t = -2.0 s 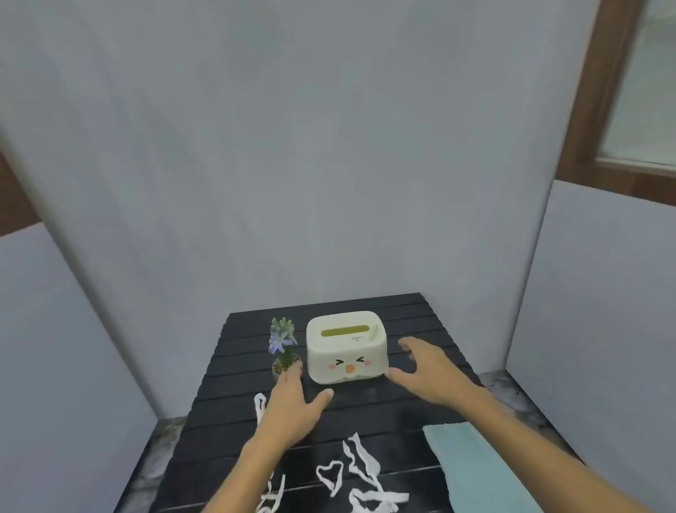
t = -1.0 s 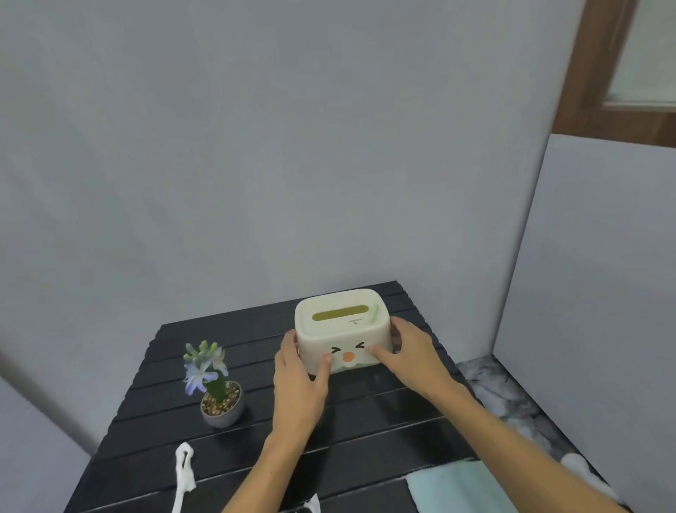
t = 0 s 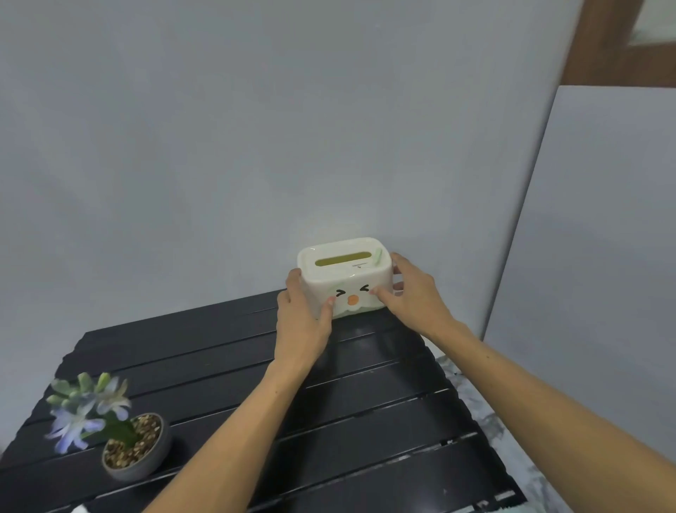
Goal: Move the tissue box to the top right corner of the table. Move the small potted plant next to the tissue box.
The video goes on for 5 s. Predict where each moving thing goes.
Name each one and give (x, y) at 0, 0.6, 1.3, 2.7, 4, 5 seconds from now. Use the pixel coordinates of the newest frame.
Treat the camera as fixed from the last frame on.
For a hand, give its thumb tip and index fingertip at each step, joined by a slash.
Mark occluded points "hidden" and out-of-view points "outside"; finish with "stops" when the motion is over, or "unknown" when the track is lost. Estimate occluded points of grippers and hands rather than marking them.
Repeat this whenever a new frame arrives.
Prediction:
small potted plant with blue flowers: (118, 429) (118, 429) (118, 429) (233, 354) (273, 295) (268, 299)
left hand: (334, 295)/(303, 267) (334, 294)/(299, 265) (213, 490)/(188, 429) (258, 383)/(231, 347) (291, 331)/(260, 293) outside
right hand: (371, 287)/(380, 257) (370, 288)/(382, 256) (279, 421)/(298, 357) (285, 378)/(299, 338) (307, 365)/(312, 332) outside

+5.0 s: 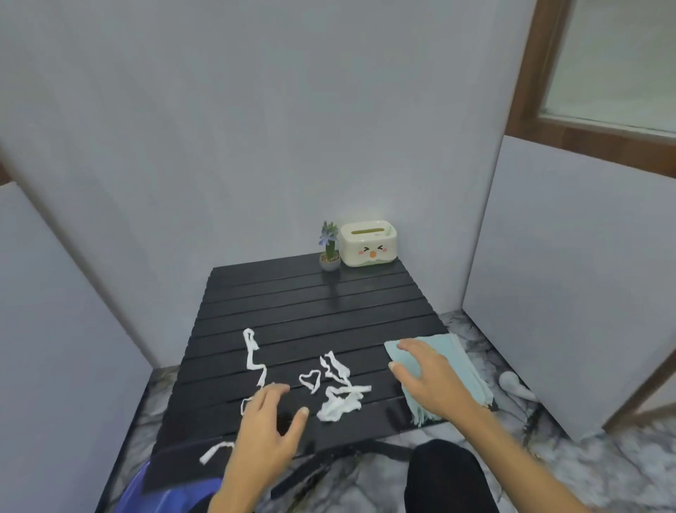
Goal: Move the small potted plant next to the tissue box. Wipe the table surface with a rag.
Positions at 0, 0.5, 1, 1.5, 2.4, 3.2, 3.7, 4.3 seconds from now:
light blue rag: (438, 376) (438, 376) (438, 376) (435, 372) (326, 373) (364, 370) (369, 376) (367, 364)
bunch of white paper strips: (330, 388) (330, 388) (330, 388) (330, 388) (264, 388) stops
left hand: (304, 410)/(292, 390) (309, 490)/(292, 452) (308, 475)/(293, 435) (315, 464)/(298, 437) (313, 474)/(301, 435) (206, 418)/(198, 404) stops
right hand: (393, 362)/(397, 344) (408, 397)/(411, 380) (414, 382)/(426, 358) (402, 371)/(412, 346) (304, 367)/(297, 365) (336, 391)/(331, 387) (337, 389)/(348, 362) (329, 364)/(336, 361)

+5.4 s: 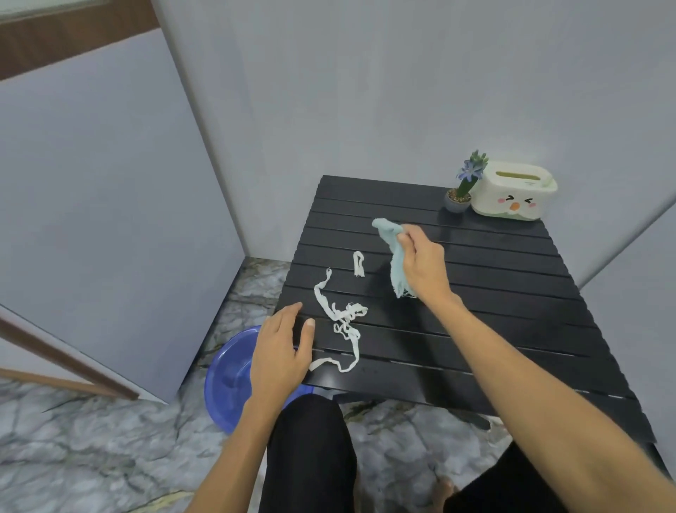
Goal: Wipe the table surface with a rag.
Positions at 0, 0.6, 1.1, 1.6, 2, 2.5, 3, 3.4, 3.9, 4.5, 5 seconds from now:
light blue rag: (399, 256) (389, 259) (355, 258) (355, 306) (423, 324) (420, 355) (407, 348) (341, 332) (269, 301) (272, 269) (333, 317)
bunch of white paper strips: (343, 315) (343, 315) (343, 315) (343, 329) (284, 390) stops
left hand: (308, 321)/(300, 304) (306, 317)/(298, 299) (307, 317)/(297, 299) (310, 321)/(297, 301) (304, 323)/(293, 305) (304, 329)/(292, 308) (292, 327)/(281, 306) (252, 328)/(243, 308) (224, 330)/(217, 315) (231, 330)/(224, 316) (264, 312)/(256, 297)
right hand: (406, 235)/(398, 235) (385, 266)/(390, 263) (355, 269)/(344, 262) (356, 310)/(341, 303) (430, 316)/(419, 317) (399, 335)/(400, 355) (395, 346)/(399, 330) (330, 324)/(337, 315) (257, 293)/(264, 292) (283, 257)/(279, 268) (313, 327)/(314, 321)

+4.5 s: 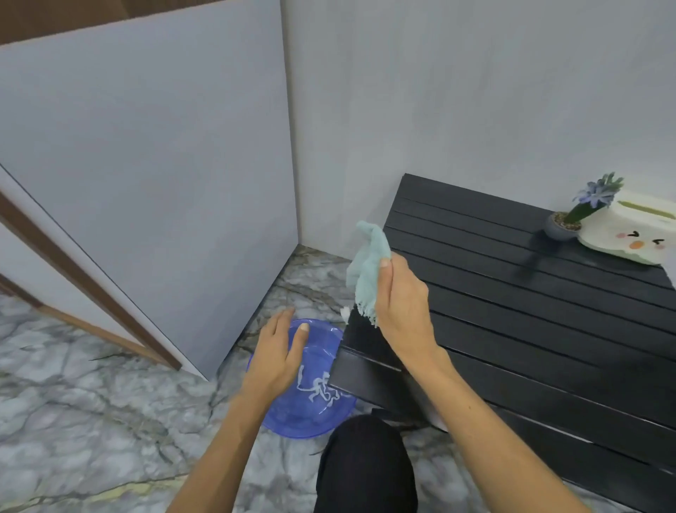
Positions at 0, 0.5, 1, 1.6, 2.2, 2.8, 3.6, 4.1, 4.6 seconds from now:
light blue rag: (370, 272) (424, 338) (378, 313) (385, 315) (410, 335) (361, 259) (447, 346) (444, 326) (442, 315)
left hand: (302, 326)/(291, 308) (347, 317)/(334, 296) (314, 324)/(308, 308) (313, 317)/(306, 299) (323, 319)/(318, 301) (286, 325)/(283, 310) (365, 317)/(359, 298) (377, 324)/(366, 299) (401, 312)/(383, 281)
right hand: (386, 261)/(375, 272) (403, 346)/(398, 337) (350, 311)/(347, 313) (395, 299)/(387, 302) (408, 324)/(395, 332) (385, 238)/(375, 253) (424, 339)/(419, 334) (419, 323)/(427, 291) (421, 301)/(430, 294)

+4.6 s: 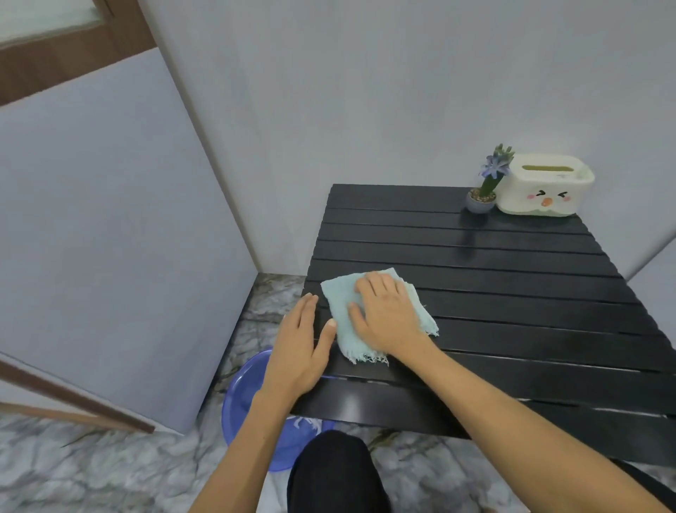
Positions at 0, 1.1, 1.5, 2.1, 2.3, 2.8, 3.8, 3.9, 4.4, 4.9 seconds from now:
light blue rag: (377, 313) (391, 324) (470, 329) (598, 335) (603, 340) (582, 332) (394, 358) (392, 359) (404, 374) (499, 377)
left hand: (330, 322)/(314, 295) (340, 319)/(325, 295) (347, 325)/(331, 300) (355, 327)/(336, 300) (353, 326)/(334, 300) (348, 324)/(331, 299) (329, 313)/(318, 292) (330, 312)/(318, 292) (346, 329)/(333, 302) (374, 347)/(355, 313)
right hand: (355, 306)/(364, 295) (365, 326)/(372, 289) (446, 326)/(462, 286) (579, 315)/(596, 296) (588, 315)/(595, 302) (606, 314)/(609, 353) (350, 378)/(356, 331) (345, 369)/(355, 326) (366, 394)/(380, 347) (472, 385)/(485, 338)

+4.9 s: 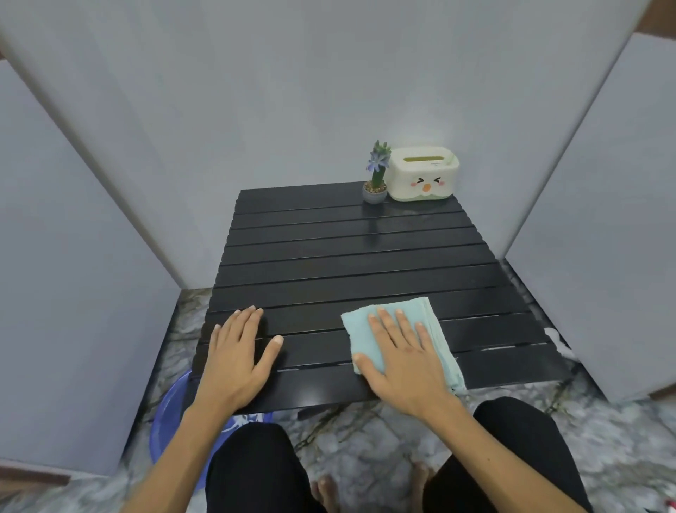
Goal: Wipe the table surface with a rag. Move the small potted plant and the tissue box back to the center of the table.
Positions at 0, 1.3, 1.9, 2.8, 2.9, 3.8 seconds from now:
small potted plant with blue flowers: (377, 175) (377, 175) (377, 175) (377, 175) (377, 175) (328, 204)
light blue rag: (402, 344) (495, 330) (479, 313) stops
left hand: (274, 337)/(259, 310) (338, 335)/(317, 304) (357, 297)/(335, 264) (382, 202)/(362, 175) (386, 200)/(366, 175) (343, 228)/(324, 211)
right hand: (361, 353)/(373, 311) (464, 330)/(467, 296) (427, 281)/(435, 251) (383, 228)/(391, 208) (383, 228)/(391, 209) (365, 238)/(375, 216)

